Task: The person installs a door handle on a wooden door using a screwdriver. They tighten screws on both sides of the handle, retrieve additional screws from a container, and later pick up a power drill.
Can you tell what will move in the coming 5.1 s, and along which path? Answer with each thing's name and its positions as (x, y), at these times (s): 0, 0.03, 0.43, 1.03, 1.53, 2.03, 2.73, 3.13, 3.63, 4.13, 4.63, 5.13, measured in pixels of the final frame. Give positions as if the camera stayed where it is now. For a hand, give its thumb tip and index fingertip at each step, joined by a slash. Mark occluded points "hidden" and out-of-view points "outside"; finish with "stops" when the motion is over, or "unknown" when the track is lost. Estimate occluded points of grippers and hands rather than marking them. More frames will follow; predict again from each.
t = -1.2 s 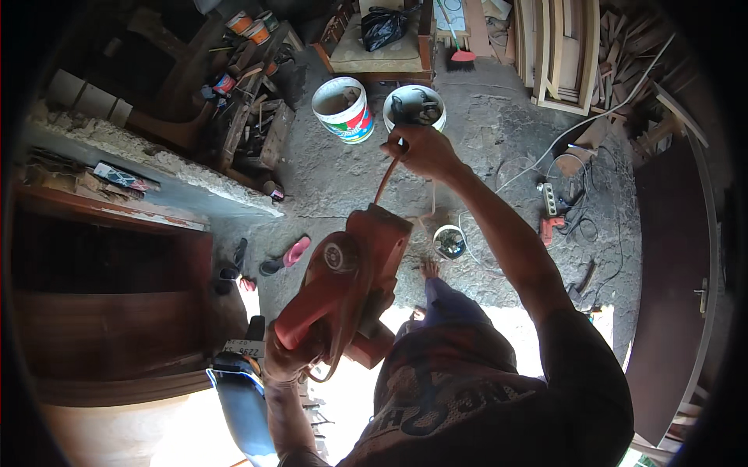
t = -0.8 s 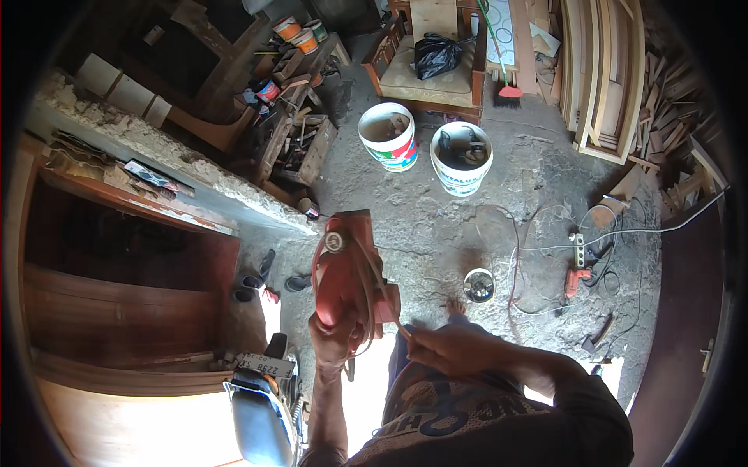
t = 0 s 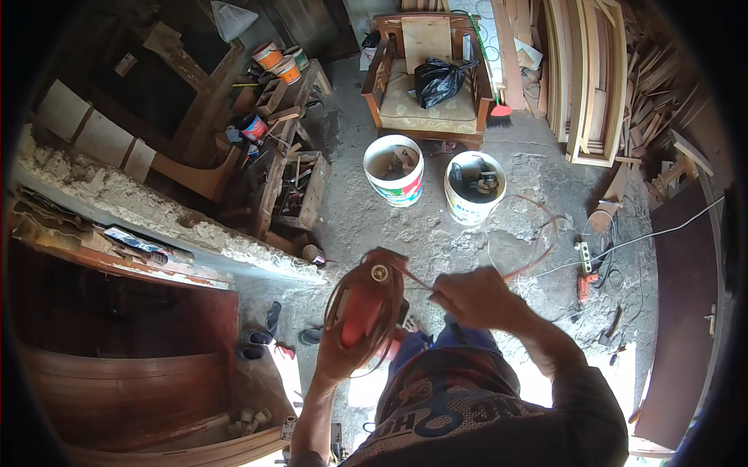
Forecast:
red electric planer with cord: (367, 307) (361, 300) (336, 218) (346, 174) (376, 172) (353, 115) (351, 153) (353, 130) (381, 149) (389, 155) (393, 178) (391, 187)
left hand: (365, 335)/(362, 333) (360, 326)/(358, 325) (293, 234)/(305, 224) (339, 175)/(341, 170) (350, 156)/(357, 150) (340, 106)/(339, 106) (340, 149)/(343, 151) (345, 125)/(347, 125) (367, 151)/(377, 149) (373, 169)/(378, 167) (376, 187)/(384, 195) (390, 185)/(394, 187)
right hand: (432, 300)/(442, 292) (427, 312)/(437, 304) (392, 249)/(393, 246) (398, 226)/(402, 227) (430, 115)/(435, 116) (378, 157)/(378, 155) (431, 120)/(434, 122) (385, 136)/(388, 137) (382, 164)/(388, 158) (387, 161)/(389, 156) (397, 165)/(396, 162) (422, 248)/(427, 248)

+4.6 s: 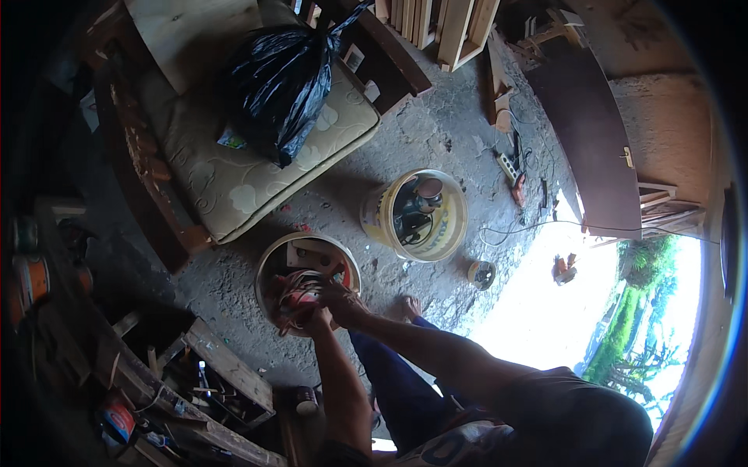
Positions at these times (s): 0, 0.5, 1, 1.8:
red electric planer with cord: (302, 297) (303, 302) (270, 295) (270, 295)
left hand: (286, 317)/(297, 310) (312, 310)/(316, 306) (365, 365)/(369, 366) (511, 289)/(488, 295)
right hand: (324, 305)/(317, 301) (421, 336)/(417, 327) (484, 358)/(482, 359) (514, 243)/(514, 239)

